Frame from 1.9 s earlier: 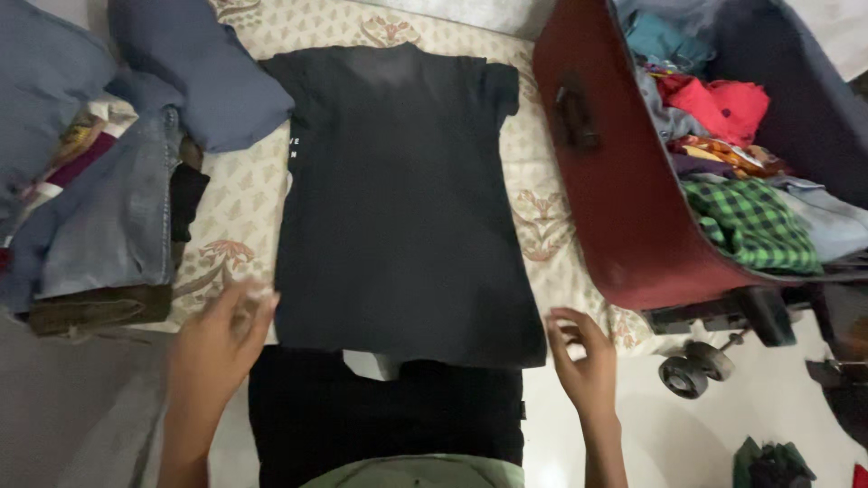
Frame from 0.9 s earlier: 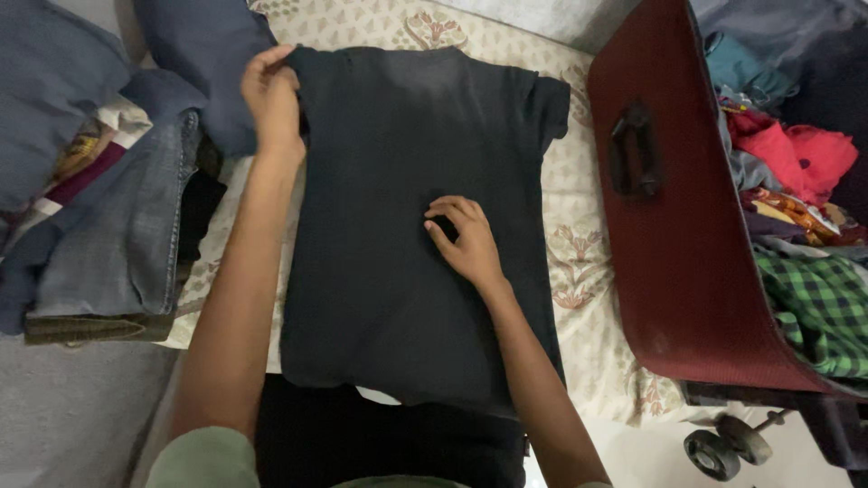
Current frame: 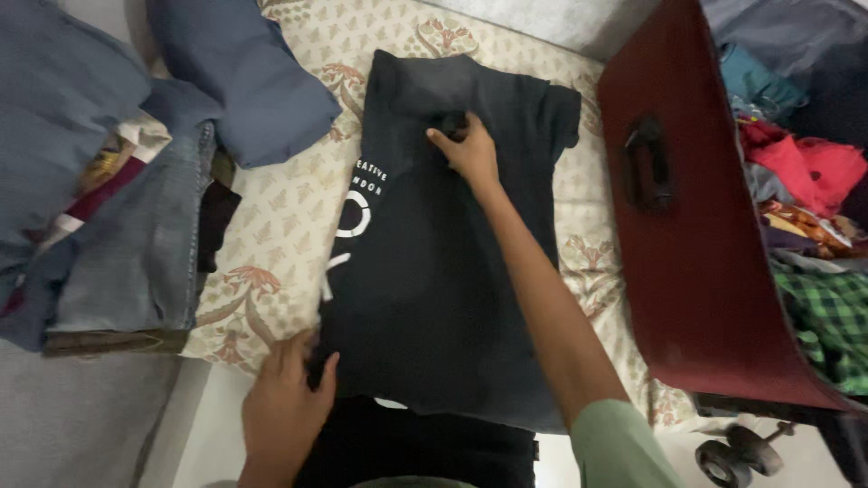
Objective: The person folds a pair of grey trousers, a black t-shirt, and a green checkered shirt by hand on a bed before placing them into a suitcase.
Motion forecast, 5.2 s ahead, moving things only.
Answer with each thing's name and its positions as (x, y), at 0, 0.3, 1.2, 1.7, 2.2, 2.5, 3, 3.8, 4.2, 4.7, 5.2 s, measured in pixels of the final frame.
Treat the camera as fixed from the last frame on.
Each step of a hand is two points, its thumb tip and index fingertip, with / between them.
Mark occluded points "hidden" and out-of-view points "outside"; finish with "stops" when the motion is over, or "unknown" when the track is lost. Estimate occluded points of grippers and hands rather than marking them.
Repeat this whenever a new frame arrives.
black t-shirt with white print: (448, 230) (452, 241) (458, 237) (461, 240) (474, 239) (474, 241) (464, 236) (458, 238) (449, 230) (429, 230) (432, 232)
left hand: (333, 357)/(307, 336) (349, 372)/(342, 361) (361, 407)/(352, 403) (419, 420)/(413, 378) (409, 408)/(405, 357) (407, 411)/(403, 359) (401, 408)/(399, 357) (569, 170)/(566, 146) (546, 94)/(540, 90) (418, 50)/(410, 43) (500, 136)/(502, 105)
right hand: (438, 134)/(467, 115) (463, 78)/(473, 55) (484, 105)/(495, 84) (492, 109)/(504, 88) (515, 105)/(527, 84) (484, 107)/(492, 79) (456, 247)/(451, 219) (532, 408)/(554, 382) (541, 402)/(551, 391) (454, 406)/(456, 383) (466, 418)/(471, 391)

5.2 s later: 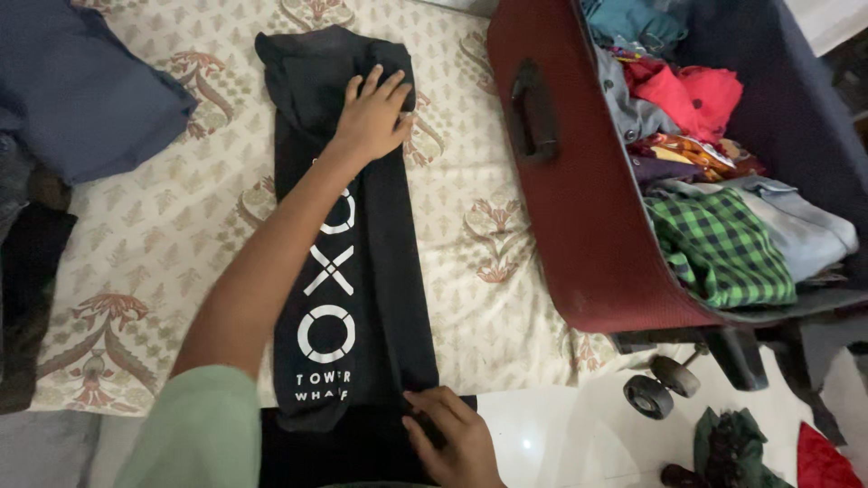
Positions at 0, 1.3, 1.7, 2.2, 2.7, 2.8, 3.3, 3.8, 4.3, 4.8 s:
black t-shirt with white print: (350, 233) (357, 289) (361, 302) (346, 296) (346, 298) (347, 304) (348, 307) (345, 306) (347, 314) (353, 331)
left hand: (412, 118)/(408, 85) (325, 464)/(318, 462) (314, 461)/(332, 452) (260, 346)/(309, 331) (292, 409)/(293, 394) (287, 417)/(289, 404) (294, 388)/(278, 380) (280, 355)/(248, 322) (292, 426)/(291, 397) (276, 337)/(264, 329)
right hand: (407, 421)/(407, 393) (458, 425)/(455, 429) (473, 439)/(479, 445) (458, 329)/(438, 312) (448, 376)/(446, 361) (456, 382)/(456, 370) (467, 348)/(469, 337) (433, 344)/(448, 307) (457, 382)/(455, 368) (457, 293)/(452, 290)

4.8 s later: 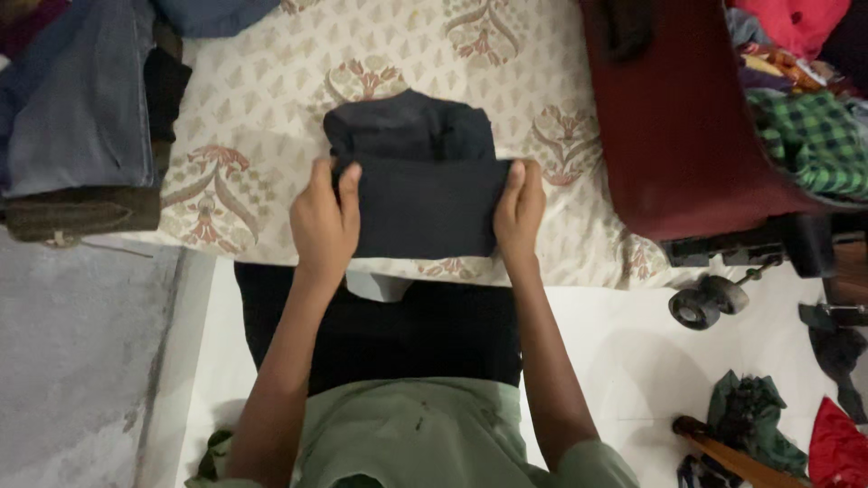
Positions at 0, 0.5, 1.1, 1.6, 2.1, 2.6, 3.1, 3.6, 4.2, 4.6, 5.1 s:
black t-shirt with white print: (420, 190) (417, 168) (420, 160) (392, 112) outside outside outside outside stops
left hand: (355, 173)/(339, 171) (350, 102)/(326, 110) (388, 143)/(343, 127) (330, 72)/(342, 77) outside outside outside unknown
right hand: (523, 168)/(514, 173) (487, 96)/(491, 105) (458, 159)/(492, 127) (451, 97)/(441, 82) outside outside outside (492, 157)/(484, 140) (560, 255)/(552, 241) (796, 221)/(814, 202) (804, 200)/(807, 190)

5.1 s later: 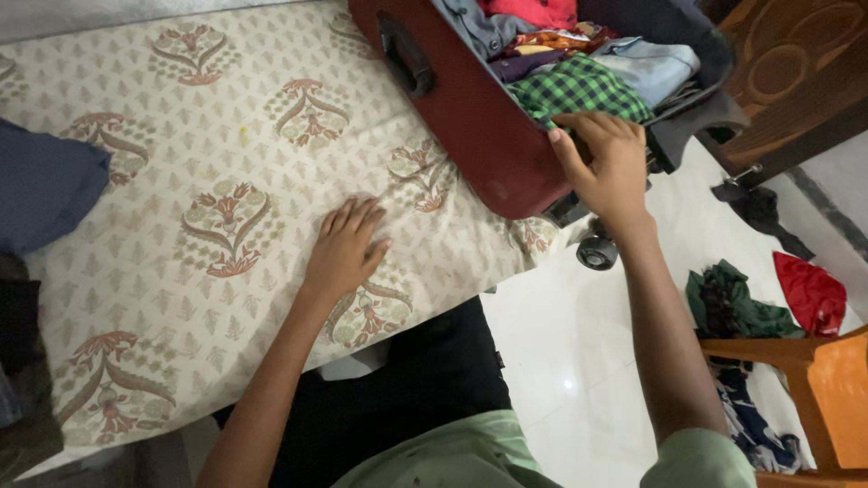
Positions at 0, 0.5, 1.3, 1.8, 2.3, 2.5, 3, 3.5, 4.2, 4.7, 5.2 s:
green checkered shirt: (576, 92) (576, 92) (576, 92) (576, 92) (538, 97) (539, 92) (547, 90) (541, 94) (297, 63) (128, 43) (202, 214)
left hand: (385, 243)/(379, 209) (334, 307)/(333, 273) (209, 338)/(188, 313) (210, 339)/(187, 317) (248, 332)/(223, 308) (262, 332)/(238, 306) (294, 309)/(273, 284) (293, 328)/(277, 299) outside (260, 468)/(269, 452) (236, 270)/(185, 241)
right hand: (555, 134)/(558, 122) (548, 140)/(545, 136) (283, 302)/(268, 270) (433, 207)/(423, 179) (565, 125)/(547, 65) (558, 119)/(546, 60) (561, 116)/(549, 59) (561, 117)/(559, 58) outside (220, 4)/(226, 0) (342, 193)/(330, 214)

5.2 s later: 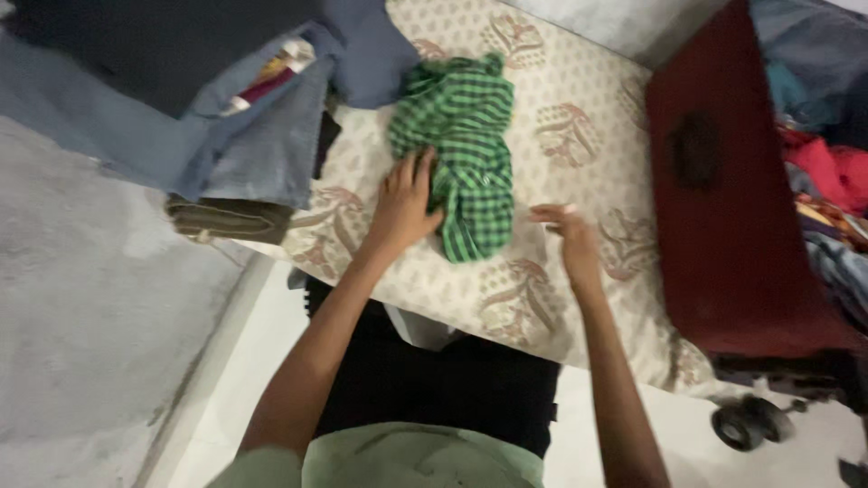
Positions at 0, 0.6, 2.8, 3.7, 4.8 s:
green checkered shirt: (461, 152) (458, 217) (552, 161) (573, 237) (539, 144)
left hand: (438, 206)/(431, 161) (459, 272)/(457, 252) (446, 17)/outside (392, 139)/(393, 141) outside
right hand: (563, 214)/(530, 220) (521, 323)/(516, 298) outside/(859, 55) (803, 309)/(797, 294) (824, 34)/(835, 31)

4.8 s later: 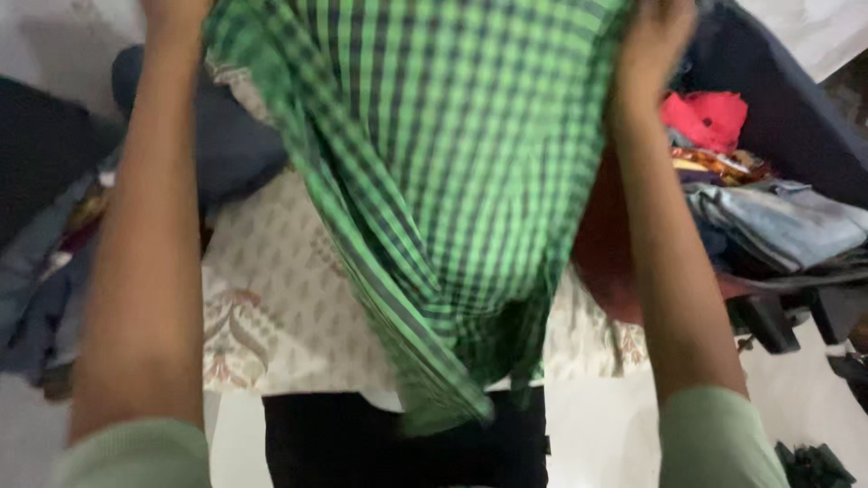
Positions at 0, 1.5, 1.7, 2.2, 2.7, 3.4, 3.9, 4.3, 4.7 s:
green checkered shirt: (441, 176) (397, 226) (391, 231) (409, 232) (408, 246) (399, 258) (392, 247) (409, 250) (429, 247)
left hand: outside (273, 326)/(258, 325) (247, 337)/(235, 327) (297, 341)/(237, 323) (235, 352)/(227, 325) (299, 380)/(261, 358) (342, 370)/(331, 353) (324, 363)/(332, 341) (388, 208)/(381, 190)
right hand: outside (513, 362)/(510, 345) (540, 353)/(536, 339) (501, 360)/(499, 345) (552, 356)/(558, 341) (523, 380)/(527, 365) (403, 354)/(375, 338) (425, 369)/(426, 354) (443, 298)/(413, 279)

